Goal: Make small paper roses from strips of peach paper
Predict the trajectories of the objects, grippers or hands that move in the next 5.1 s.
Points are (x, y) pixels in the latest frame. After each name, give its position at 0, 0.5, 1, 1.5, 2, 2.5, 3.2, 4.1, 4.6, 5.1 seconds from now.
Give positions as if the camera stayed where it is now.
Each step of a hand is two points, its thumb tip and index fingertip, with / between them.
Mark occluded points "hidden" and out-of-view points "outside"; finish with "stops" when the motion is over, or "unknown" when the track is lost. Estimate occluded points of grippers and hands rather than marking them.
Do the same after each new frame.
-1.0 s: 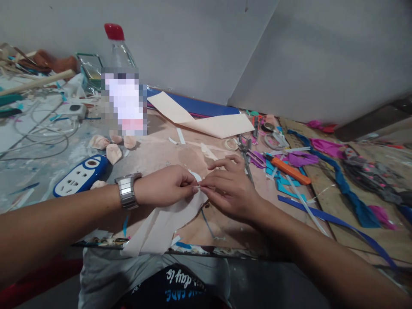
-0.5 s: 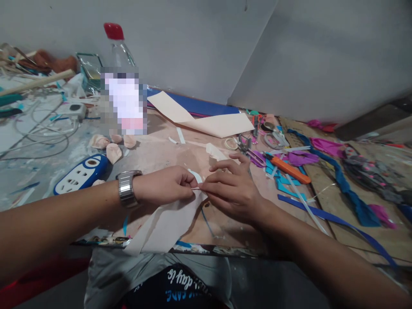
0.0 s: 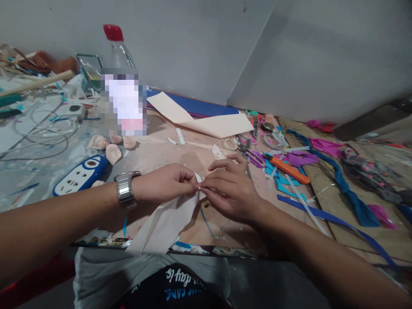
peach paper strip: (170, 216) (169, 221) (167, 224) (168, 223) (172, 223) (175, 219) (175, 219) (173, 218) (170, 221) (168, 227)
left hand: (200, 189)/(191, 196) (198, 191)/(192, 199) (203, 193)/(193, 199) (203, 191)/(195, 200) (203, 191)/(189, 199) (200, 193)/(190, 201) (191, 192)/(191, 199) (202, 185)/(195, 196) (200, 183)/(191, 193) (204, 185)/(196, 192)
right hand: (203, 188)/(201, 187) (202, 189)/(202, 193) (204, 191)/(205, 196) (203, 190)/(204, 193) (203, 189)/(204, 191) (201, 189)/(202, 191) (203, 187)/(200, 189) (204, 187)/(199, 188) (203, 185)/(200, 186) (205, 184)/(203, 186)

